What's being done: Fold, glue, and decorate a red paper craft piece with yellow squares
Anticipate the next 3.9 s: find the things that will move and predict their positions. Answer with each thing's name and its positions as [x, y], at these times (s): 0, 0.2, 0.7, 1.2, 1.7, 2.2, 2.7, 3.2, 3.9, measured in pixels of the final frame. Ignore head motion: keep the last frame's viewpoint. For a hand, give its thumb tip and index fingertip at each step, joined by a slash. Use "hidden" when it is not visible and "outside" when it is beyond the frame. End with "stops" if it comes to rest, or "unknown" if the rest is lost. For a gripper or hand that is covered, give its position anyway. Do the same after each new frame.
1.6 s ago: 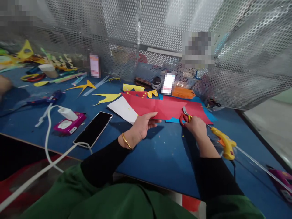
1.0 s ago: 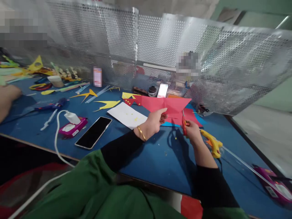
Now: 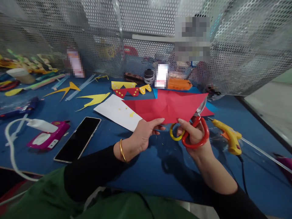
folded red paper piece: [167, 109] [168, 110] [169, 110] [146, 93] [146, 94] [151, 102] stops
red and yellow handled scissors: [195, 123] [193, 125] [194, 125] [182, 125] [167, 135] stops
left hand: [164, 118]/[165, 123] [166, 120]/[167, 123] [167, 122]/[168, 126] [149, 103]/[149, 106] [149, 105]/[150, 109] [155, 110]/[156, 115] [155, 111]/[157, 116] stops
right hand: [178, 118]/[181, 120] [175, 120]/[179, 127] [175, 121]/[179, 128] [171, 129]/[174, 120] [161, 141]/[160, 132] [165, 139]/[160, 132] [165, 140]/[160, 134] [164, 139]/[160, 134] [163, 139]/[160, 134]

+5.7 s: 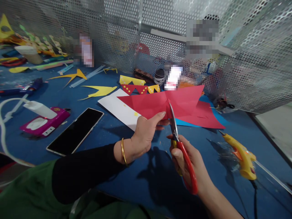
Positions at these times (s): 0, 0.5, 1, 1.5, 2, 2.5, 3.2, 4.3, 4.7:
folded red paper piece: [166, 103] [194, 92] [167, 110] [165, 112] [165, 116] stops
red and yellow handled scissors: [178, 143] [196, 137] [192, 147] [191, 147] [190, 148] [189, 148] [189, 148] stops
left hand: [167, 112]/[169, 116] [190, 118]/[170, 136] [167, 113]/[165, 111] [166, 113]/[163, 114] [168, 116]/[164, 118] [166, 116]/[162, 118] [165, 116]/[162, 118] [164, 119]/[164, 120] [164, 119]/[163, 119]
right hand: [169, 148]/[166, 140] [187, 145]/[183, 137] [188, 161]/[181, 149] [195, 169]/[182, 147] [197, 173]/[179, 149] [195, 167]/[177, 145] [197, 174]/[177, 147] [192, 168]/[176, 148] [186, 167]/[175, 148]

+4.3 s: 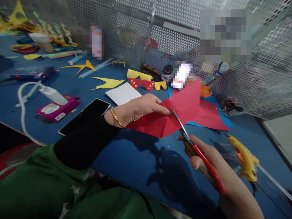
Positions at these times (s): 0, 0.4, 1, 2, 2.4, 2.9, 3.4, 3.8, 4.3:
folded red paper piece: [171, 113] [170, 112] [170, 112] [166, 108] [167, 114] [173, 124] [161, 152] [161, 158] [162, 155]
red and yellow handled scissors: [191, 144] [191, 143] [190, 144] [204, 131] [201, 123] [200, 125] [203, 127] stops
left hand: [170, 114]/[170, 115] [170, 114]/[169, 114] [170, 113]/[170, 114] [168, 107]/[166, 106] [171, 113]/[165, 113] [175, 124]/[170, 124] [166, 152]/[164, 150] [162, 150]/[164, 155] [160, 153]/[163, 153]
right hand: [195, 162]/[179, 143] [188, 160]/[178, 144] [200, 170]/[182, 149] [195, 130]/[199, 130] [198, 124]/[208, 124] [198, 129]/[201, 125] [177, 156]/[172, 151] [174, 159]/[171, 155] [175, 153]/[173, 155]

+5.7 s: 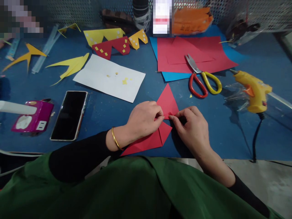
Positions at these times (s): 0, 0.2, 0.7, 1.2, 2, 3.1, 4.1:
folded red paper piece: [162, 123] [162, 123] [162, 123] [162, 123] [166, 115] [165, 115] [162, 121]
left hand: [161, 115]/[159, 119] [160, 115]/[158, 119] [161, 116]/[159, 119] [160, 116]/[160, 117] [161, 126]/[164, 121] [159, 128]/[161, 124] [156, 129]/[154, 129]
right hand: [172, 115]/[176, 119] [171, 115]/[176, 119] [176, 114]/[179, 118] [175, 115]/[177, 119] [169, 138]/[168, 117] [161, 139]/[166, 119] [173, 135]/[171, 121]

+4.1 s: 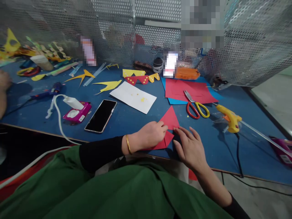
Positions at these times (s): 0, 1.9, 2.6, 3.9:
folded red paper piece: [167, 129] [160, 132] [161, 107] [176, 126]
left hand: [162, 135]/[161, 136] [162, 117]/[160, 118] [149, 86]/[151, 90] [165, 127]/[161, 128]
right hand: [175, 140]/[174, 130] [174, 129]/[172, 132] [186, 110]/[185, 111] [180, 128]/[178, 130]

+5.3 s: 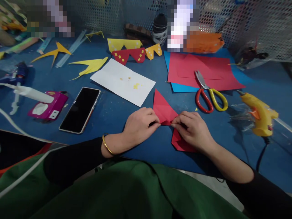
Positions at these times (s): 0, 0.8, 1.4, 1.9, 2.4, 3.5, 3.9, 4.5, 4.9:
left hand: [158, 122]/[157, 125] [156, 120]/[158, 119] [168, 144]/[168, 125] [168, 147]/[168, 125] [157, 143]/[163, 129] [168, 148]/[165, 122] [169, 147]/[165, 123] [166, 147]/[161, 124] [171, 147]/[169, 125]
right hand: [173, 122]/[173, 126] [173, 122]/[172, 122] [184, 119]/[180, 117] [170, 150]/[169, 126] [169, 148]/[168, 125] [168, 148]/[168, 126] [186, 143]/[177, 124] [175, 145]/[171, 127] [173, 145]/[172, 127]

